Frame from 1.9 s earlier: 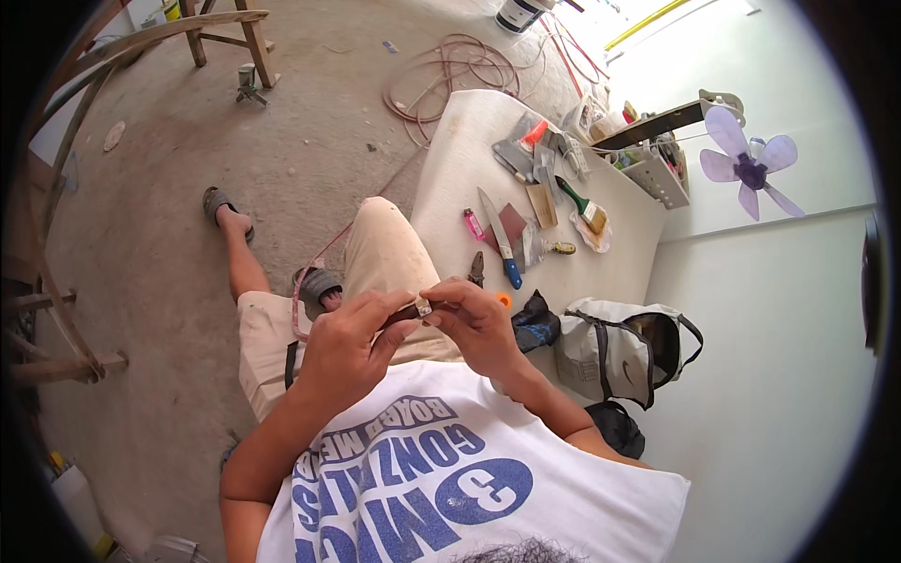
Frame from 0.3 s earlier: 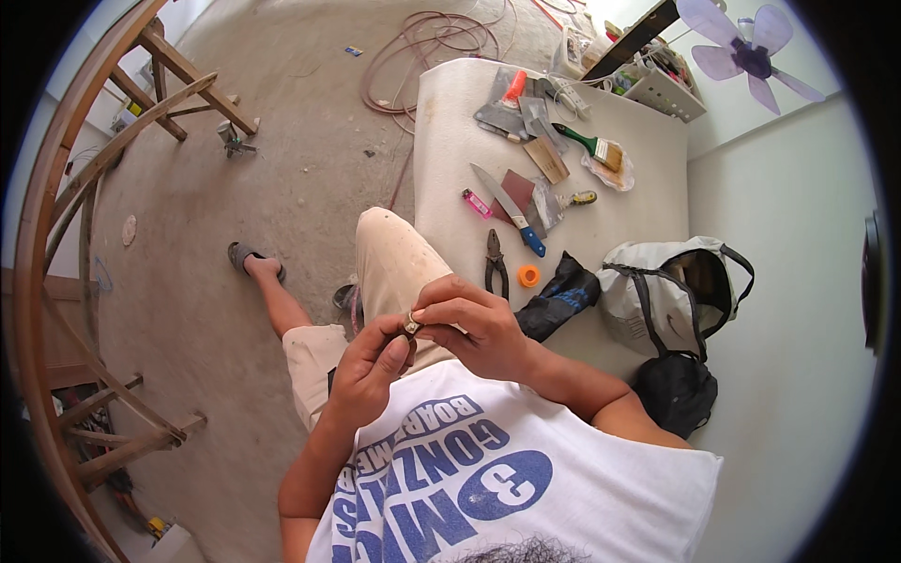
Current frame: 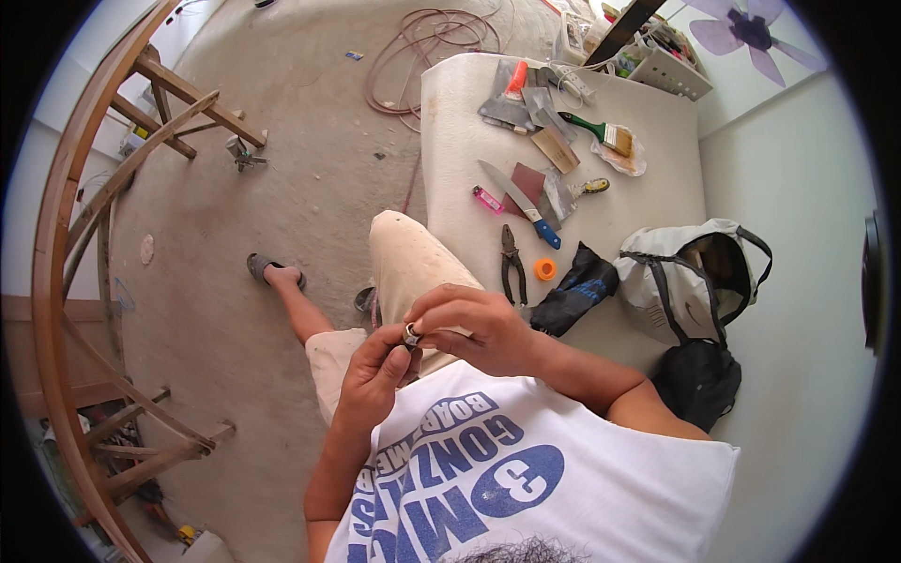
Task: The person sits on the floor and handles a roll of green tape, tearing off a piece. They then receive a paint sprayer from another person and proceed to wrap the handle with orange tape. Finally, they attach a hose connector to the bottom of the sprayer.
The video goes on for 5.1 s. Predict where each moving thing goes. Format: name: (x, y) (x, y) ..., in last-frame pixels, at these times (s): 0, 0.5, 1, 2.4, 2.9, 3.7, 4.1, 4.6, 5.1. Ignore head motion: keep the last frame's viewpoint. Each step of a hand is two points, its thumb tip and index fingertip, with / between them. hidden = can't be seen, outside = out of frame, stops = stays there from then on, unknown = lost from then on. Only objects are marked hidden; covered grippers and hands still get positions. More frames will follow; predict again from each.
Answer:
red air hose with metal connector: (411, 335) (424, 340) (430, 333) (434, 287) (435, 284) (426, 356) (432, 340) (430, 325) (423, 340)
roll of neon green tape: hidden (606, 359) (606, 359) (606, 359) (590, 357) (435, 329) (452, 324) (449, 330) (458, 335)
left hand: (402, 351)/(421, 334) (405, 355)/(422, 335) (412, 348)/(425, 334) (429, 314)/(434, 303) (441, 309)/(445, 299) (442, 364)/(419, 318) (448, 359)/(425, 309) (443, 340)/(423, 308) (442, 351)/(434, 334)
right hand: (427, 345)/(417, 324) (425, 357)/(415, 334) (432, 351)/(419, 328) (554, 280)/(546, 261) (584, 372)/(590, 370) (460, 338)/(463, 327) (471, 314)/(476, 307) (463, 331)/(468, 322) (475, 271)/(478, 271)

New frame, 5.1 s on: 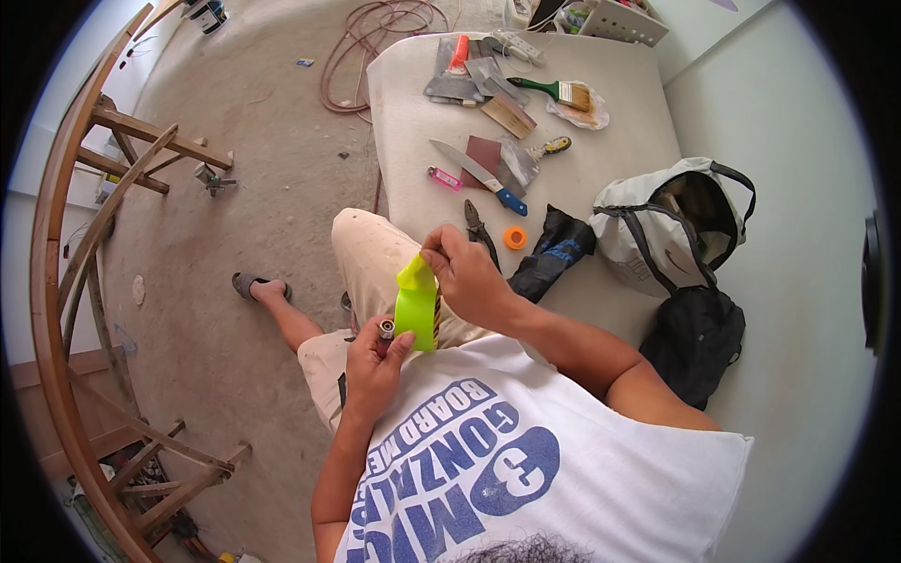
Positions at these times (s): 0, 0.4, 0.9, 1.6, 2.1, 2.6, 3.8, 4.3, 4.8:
red air hose with metal connector: (386, 329) (404, 339) (397, 340) (493, 328) (457, 338) (416, 349) stops
roll of neon green tape: (417, 320) (427, 338) (414, 340) (495, 111) (429, 317) (319, 325) (319, 349) (328, 329) (321, 317)
left hand: (411, 338)/(401, 322) (424, 345)/(420, 342) (413, 340)/(399, 354) (473, 343)/(481, 325) (464, 358)/(463, 323) (349, 291)/(306, 237) (324, 332)/(318, 323) (336, 326)/(330, 309) (319, 302)/(313, 300)
right hand: (425, 251)/(430, 251) (438, 237)/(441, 234) (443, 216)/(446, 218) (537, 142)/(550, 124) (517, 167)/(527, 141) (363, 199)/(360, 151) (397, 258)/(392, 255) (374, 251)/(360, 217) (335, 298)/(328, 292)

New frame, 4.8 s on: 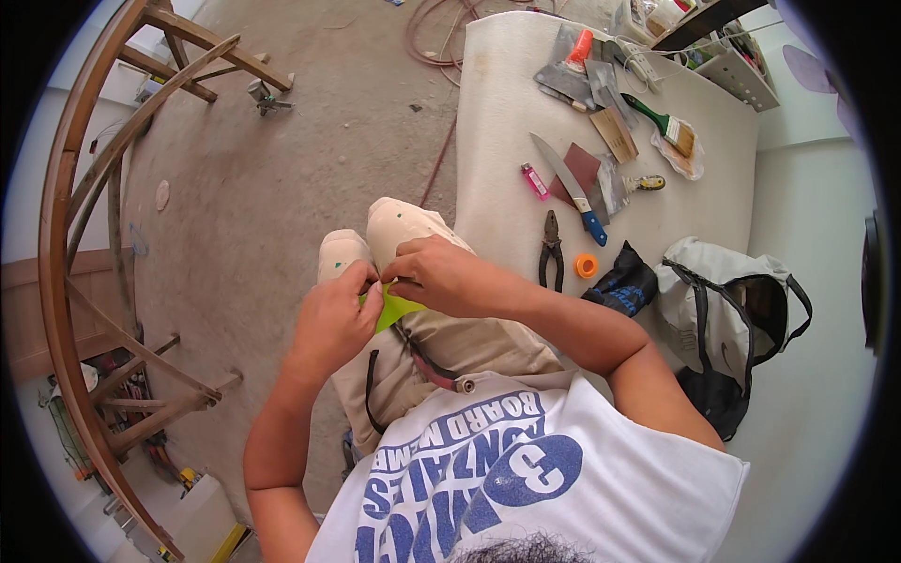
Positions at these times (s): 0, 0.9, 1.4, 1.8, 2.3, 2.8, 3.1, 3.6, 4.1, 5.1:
roll of neon green tape: (374, 307) (517, 105) (517, 112) stops
strip of neon green tape: hidden (616, 206) (449, 204) (385, 246) (380, 263) (377, 288) (375, 280) (356, 312) (355, 326) (314, 287)
left hand: (376, 291)/(369, 286) (535, 123)/(538, 110) (419, 179)/(419, 169) (329, 266)/(333, 258) (322, 280)/(331, 271) (346, 282)/(331, 240) (334, 271)/(296, 212) (324, 263)/(318, 255) (280, 245)/(293, 238) (265, 210)/(248, 173)
right hand: (397, 291)/(388, 281) (624, 189)/(631, 169) (483, 230)/(473, 200) (436, 234)/(425, 231) (439, 240)/(431, 228) (374, 272)/(356, 242) (375, 253)/(362, 240) (362, 263)/(345, 243) (351, 282)/(327, 274) (372, 290)/(291, 285)

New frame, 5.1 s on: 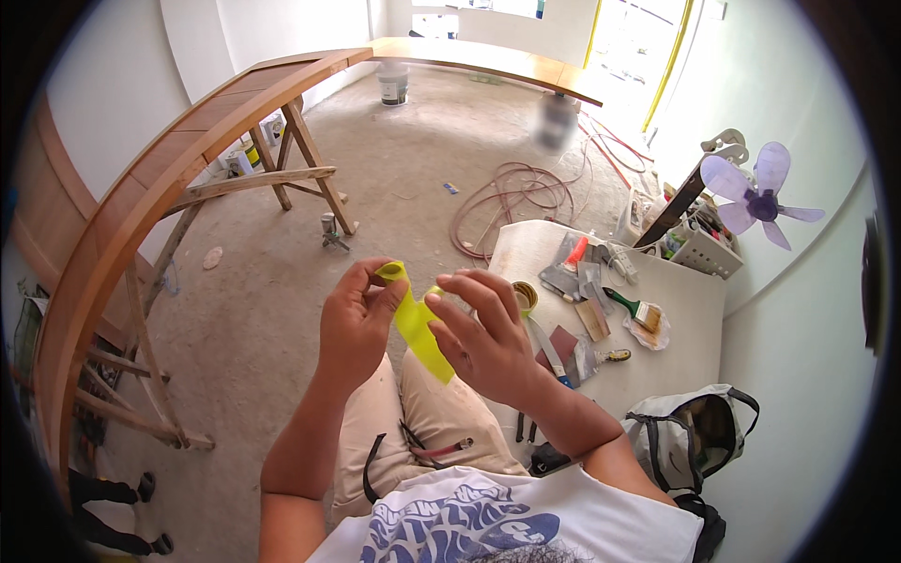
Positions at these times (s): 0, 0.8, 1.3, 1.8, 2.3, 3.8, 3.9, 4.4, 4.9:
strip of neon green tape: (415, 321) (420, 304) (405, 297) (401, 306) (419, 336) (401, 334) (399, 322) (394, 305) (383, 286)
left hand: (404, 284)/(397, 267) (411, 277)/(393, 246) (388, 255)/(373, 235) (405, 295)/(368, 245) (429, 364)/(395, 293) (405, 339)/(371, 277) (406, 329)/(366, 268) (406, 313)/(352, 254) (408, 319)/(341, 247)
right hand: (438, 332)/(431, 298) (444, 335)/(443, 322) (447, 353)/(438, 341) (445, 325)/(446, 306) (437, 335)/(453, 268) (426, 349)/(426, 342) (428, 343)/(430, 335) (437, 337)/(439, 325) (443, 331)/(451, 312)

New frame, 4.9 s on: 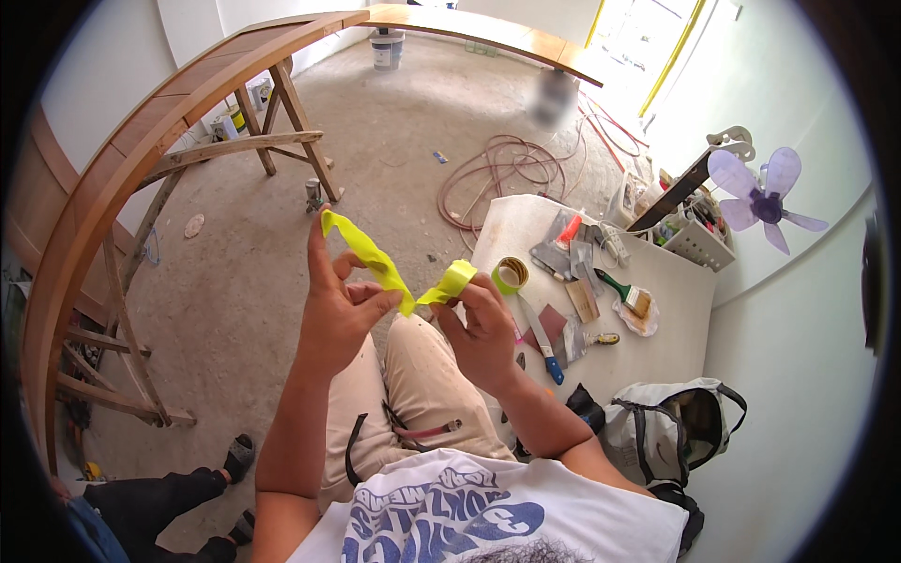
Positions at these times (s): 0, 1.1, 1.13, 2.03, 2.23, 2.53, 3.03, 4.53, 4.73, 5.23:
red air hose with metal connector: (452, 425) (452, 425) (452, 425) (452, 425) (452, 425) (452, 425) (397, 348) (370, 344) (376, 350) (370, 329)
strip of neon green tape: (370, 259) (338, 329) (339, 330) (407, 358) (435, 358) (480, 349) (488, 385) (424, 367) (427, 367) (397, 357)
strip of neon green tape: (449, 283) (489, 341) (491, 343) stops
left hand: (396, 296)/(325, 216) (345, 329)/(312, 300) (347, 330)/(314, 301) (417, 374)/(387, 298) (438, 371)/(382, 287) (416, 391)/(407, 343) (395, 373)/(402, 354) (384, 362)/(385, 347) (385, 368)/(386, 350) (380, 355)/(380, 329)
right hand: (434, 310)/(444, 290) (488, 333)/(493, 346) (488, 337)/(495, 351) (423, 340)/(423, 303) (421, 323)/(421, 316) (471, 302)/(464, 290) (483, 361)/(479, 352) (389, 342)/(391, 324) (394, 353)/(396, 334) (397, 363)/(386, 327)

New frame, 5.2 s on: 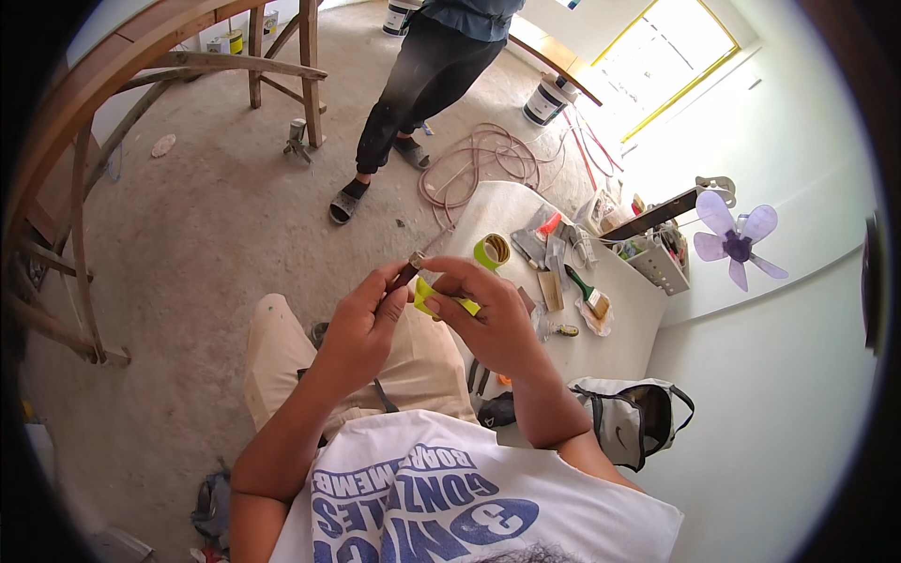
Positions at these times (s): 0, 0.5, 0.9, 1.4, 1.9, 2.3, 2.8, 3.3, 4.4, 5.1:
red air hose with metal connector: (417, 262) (425, 268) (421, 267) (402, 262) (373, 331) (385, 329) (405, 282) (404, 275) (293, 219) (277, 193)
strip of neon green tape: (434, 297) (435, 284) (430, 287) (425, 296) (425, 318) (421, 358) (451, 328) (447, 343) (474, 367) hidden
left hand: (407, 295)/(407, 268) (413, 289)/(416, 269) (406, 278)/(413, 275) (392, 276)/(401, 268) (352, 352)/(355, 333) (395, 356)/(392, 348) (400, 309)/(395, 296) (378, 295)/(384, 288) (279, 232)/(286, 233) (280, 209)/(283, 207)
right hand: (432, 304)/(427, 264) (429, 287)/(436, 251) (421, 286)/(429, 254) (427, 299)/(432, 267) (421, 340)/(418, 299) (414, 368)/(410, 336) (458, 337)/(455, 333) (458, 349)/(457, 351) (484, 343)/(485, 344) (302, 187)/(310, 177)

